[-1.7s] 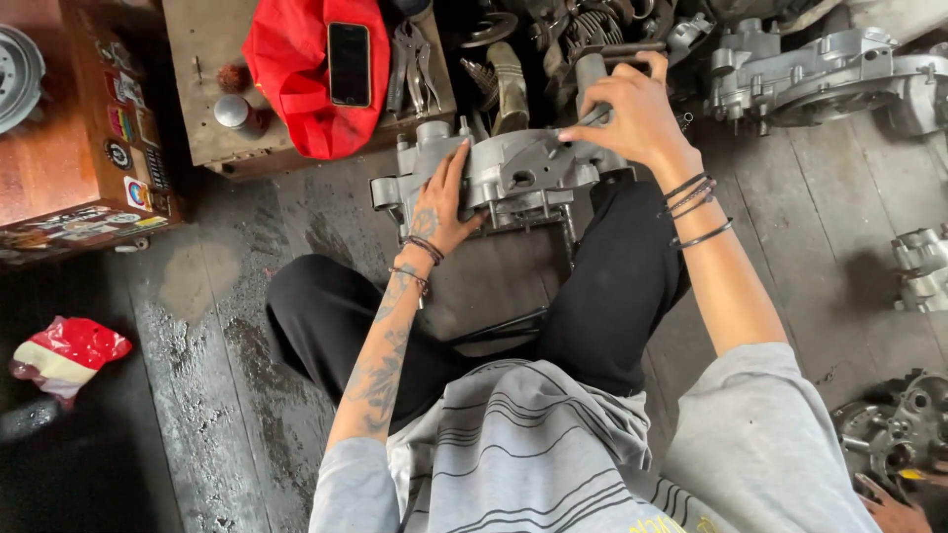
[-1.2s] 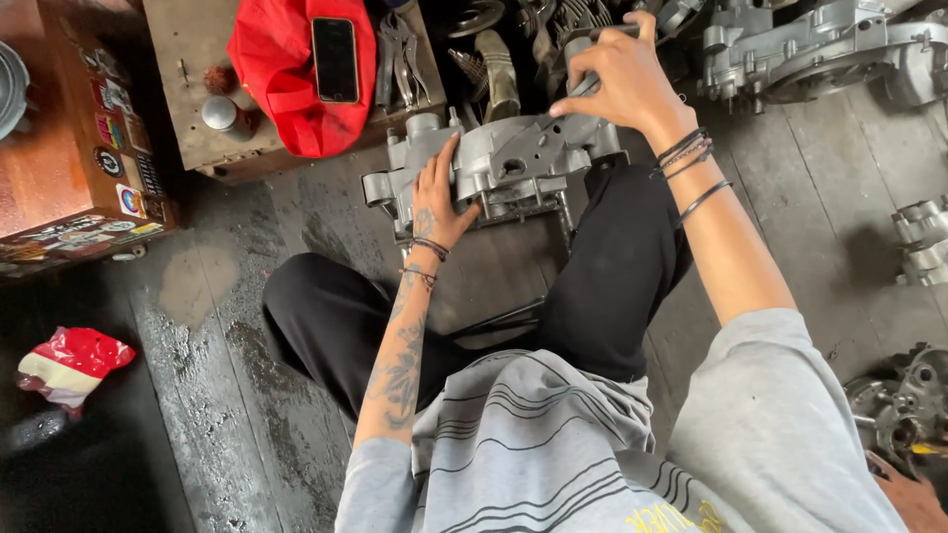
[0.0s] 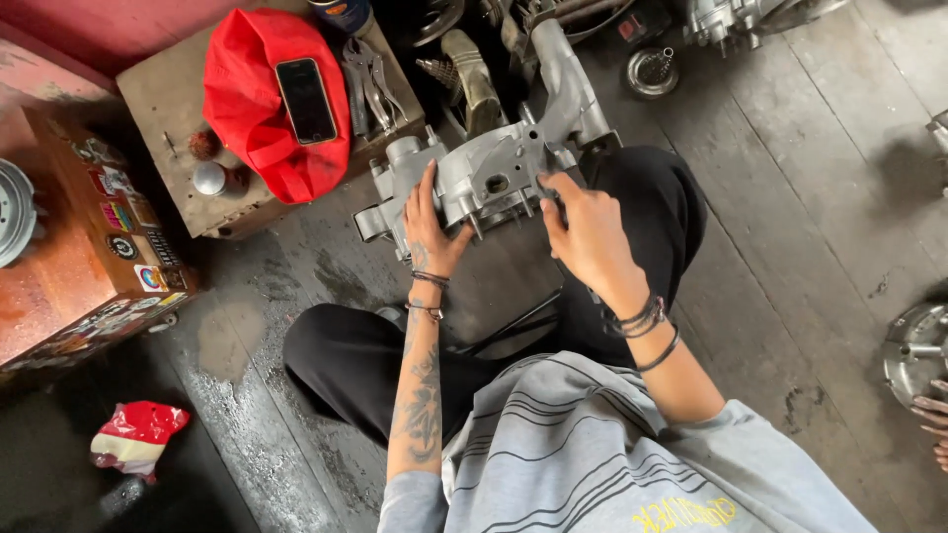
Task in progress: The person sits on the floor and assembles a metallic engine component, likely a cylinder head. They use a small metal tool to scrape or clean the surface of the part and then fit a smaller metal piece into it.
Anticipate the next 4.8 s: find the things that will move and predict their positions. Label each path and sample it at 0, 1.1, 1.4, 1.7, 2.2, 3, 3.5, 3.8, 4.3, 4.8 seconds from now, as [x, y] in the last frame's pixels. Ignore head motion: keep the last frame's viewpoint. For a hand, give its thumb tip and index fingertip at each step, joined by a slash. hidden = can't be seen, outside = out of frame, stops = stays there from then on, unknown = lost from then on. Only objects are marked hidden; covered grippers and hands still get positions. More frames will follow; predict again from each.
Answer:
flat dark metal scraper tool: [560, 219] [551, 235] [544, 236] [546, 225] [555, 246] [567, 202] [561, 177] [565, 173] [549, 187] [549, 184]
left hand: [477, 222]/[431, 164] [466, 226]/[426, 163] [467, 227]/[424, 165] [467, 227]/[426, 163] [466, 227]/[426, 166] [470, 222]/[427, 164] [408, 178]/[395, 133] [325, 106]/[296, 87] [327, 91]/[270, 83] [327, 92]/[264, 76]
right hand: [544, 206]/[537, 187] [548, 199]/[543, 179] [544, 211]/[539, 194] [548, 195]/[542, 179] [548, 228]/[540, 212] [525, 199]/[514, 201] [521, 180]/[505, 185] [553, 176]/[503, 162] [532, 190]/[484, 177] [548, 193]/[488, 170]

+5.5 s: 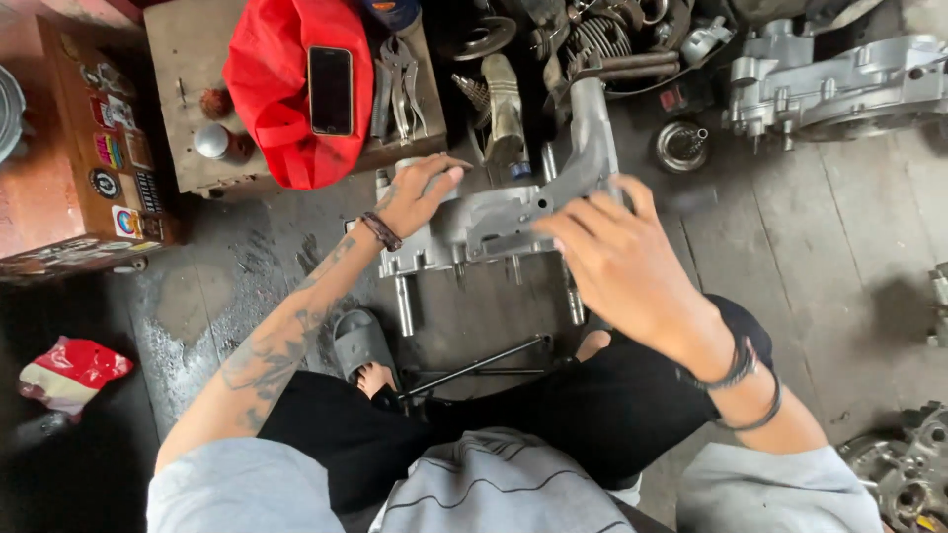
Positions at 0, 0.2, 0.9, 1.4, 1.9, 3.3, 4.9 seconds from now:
flat dark metal scraper tool: [570, 209] [578, 175] [589, 134] [607, 115] [582, 129] [525, 181] [531, 161]
left hand: [459, 167]/[470, 164] [474, 232]/[472, 179] [503, 255]/[489, 179] [505, 257]/[490, 182] [502, 265]/[492, 180] [463, 300]/[471, 167] unknown
right hand: [558, 236]/[542, 229] [546, 194]/[546, 188] [553, 164]/[560, 156] [562, 144]/[567, 138] [529, 189]/[554, 168] [488, 223]/[531, 187] [484, 203]/[537, 164]

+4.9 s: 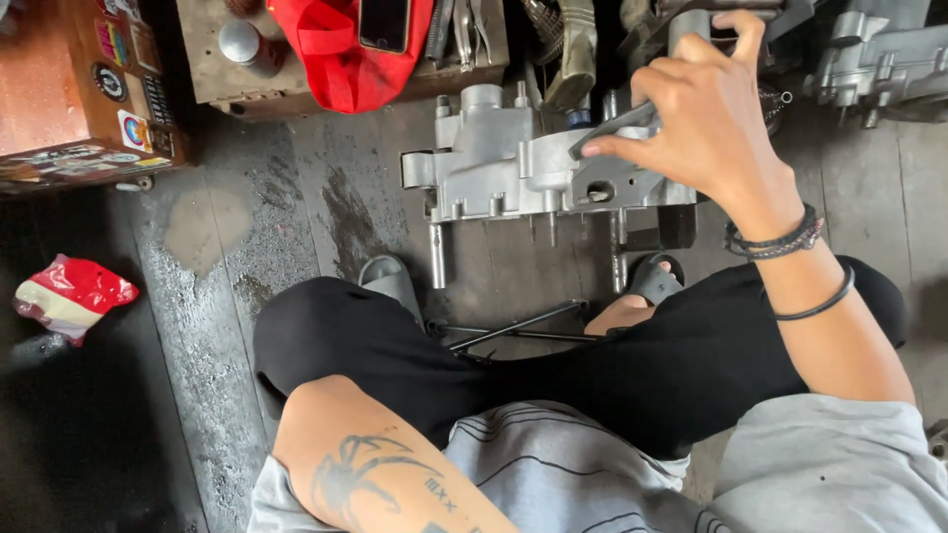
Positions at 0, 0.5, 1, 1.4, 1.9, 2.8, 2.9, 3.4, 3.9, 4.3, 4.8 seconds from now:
flat dark metal scraper tool: [649, 111] [649, 123] [655, 123] [655, 129] [682, 119] [655, 132] [647, 139] [632, 169] [654, 167] [661, 173] [681, 142]
right hand: [581, 159]/[652, 116] [606, 165]/[648, 115] [630, 148]/[650, 118] [611, 182]/[650, 130] [621, 164]/[679, 120] [606, 154]/[625, 116] [598, 164]/[619, 139] [593, 180]/[620, 143] [598, 184]/[624, 128] [600, 198]/[628, 128] [624, 182]/[618, 128]

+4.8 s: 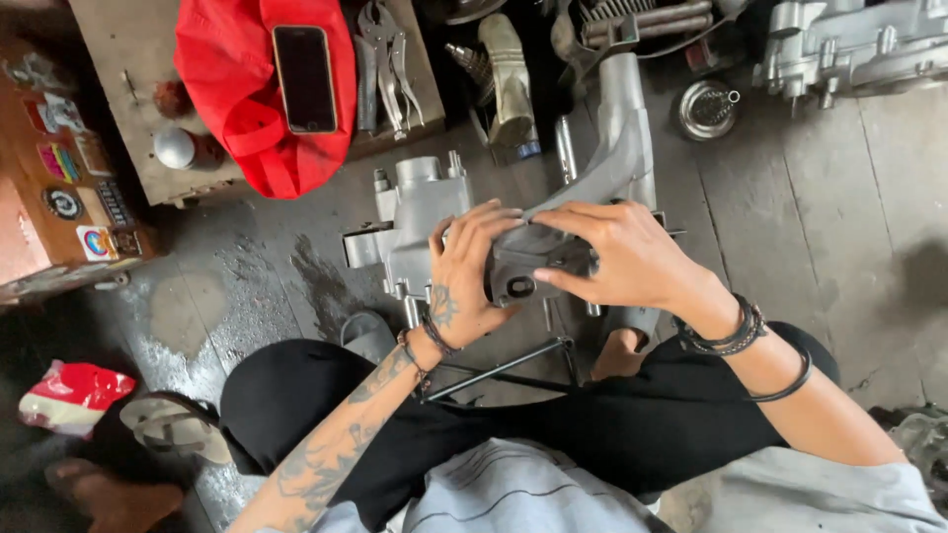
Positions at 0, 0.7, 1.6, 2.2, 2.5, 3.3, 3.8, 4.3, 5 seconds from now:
flat dark metal scraper tool: [592, 227] [578, 341] [575, 329] [567, 333] [573, 325] [569, 312] [560, 304] [564, 323] [556, 338]
right hand: [544, 273]/[531, 218] [571, 332]/[555, 296] [569, 326]/[553, 295] [570, 342]/[555, 308] [566, 329]/[552, 296] [560, 306]/[548, 271] [561, 314]/[547, 281] [563, 324]/[550, 291] [554, 346]/[540, 313]

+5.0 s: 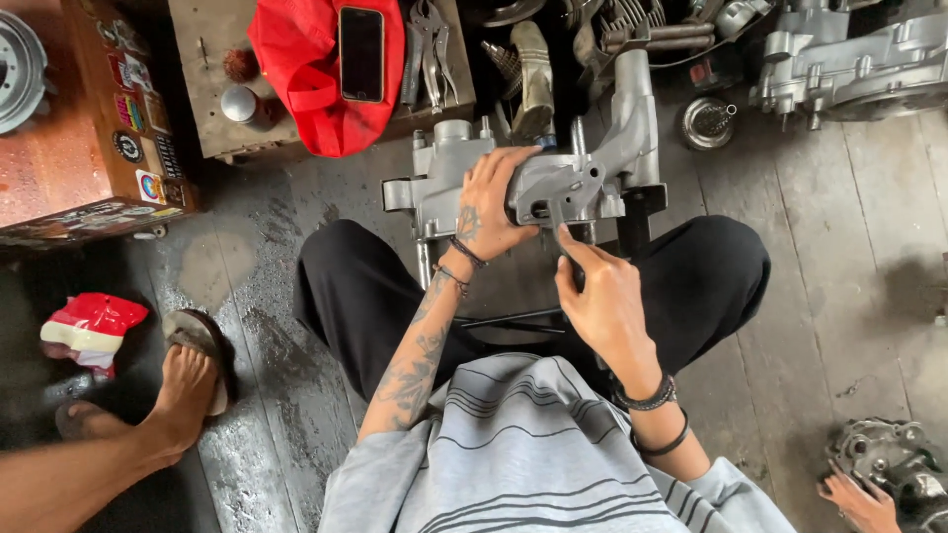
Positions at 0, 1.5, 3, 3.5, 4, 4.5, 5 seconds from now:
flat dark metal scraper tool: [569, 255] [629, 208] [598, 175] [600, 171] [495, 209] [497, 178] [476, 196]
left hand: [542, 234]/[537, 151] [537, 234]/[534, 153] [539, 229]/[535, 153] [540, 231]/[534, 148] [492, 216]/[486, 173] [496, 215]/[502, 176] [476, 210]/[479, 169]
right hand: [567, 260]/[556, 233] [616, 206]/[606, 179] [594, 182]/[584, 160] [601, 172]/[588, 146] [524, 251]/[515, 199] [628, 222]/[623, 202] [603, 205]/[606, 188]

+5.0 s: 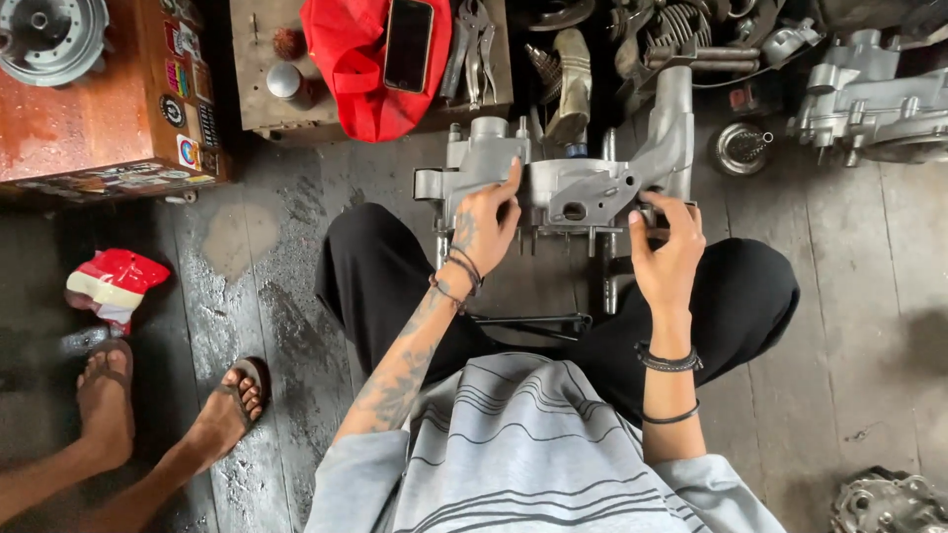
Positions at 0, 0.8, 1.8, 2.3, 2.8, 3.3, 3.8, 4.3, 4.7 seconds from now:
flat dark metal scraper tool: [511, 192] [481, 236] [494, 232] [490, 251] [491, 260] [505, 254] [520, 232] [524, 244] [517, 239]
left hand: [509, 206]/[517, 166] [484, 241]/[490, 207] [498, 231]/[503, 196] [493, 248]/[503, 212] [499, 260]/[511, 227] [502, 262]/[514, 231] [516, 239]/[527, 201] [518, 249]/[534, 212] [510, 245]/[524, 207]

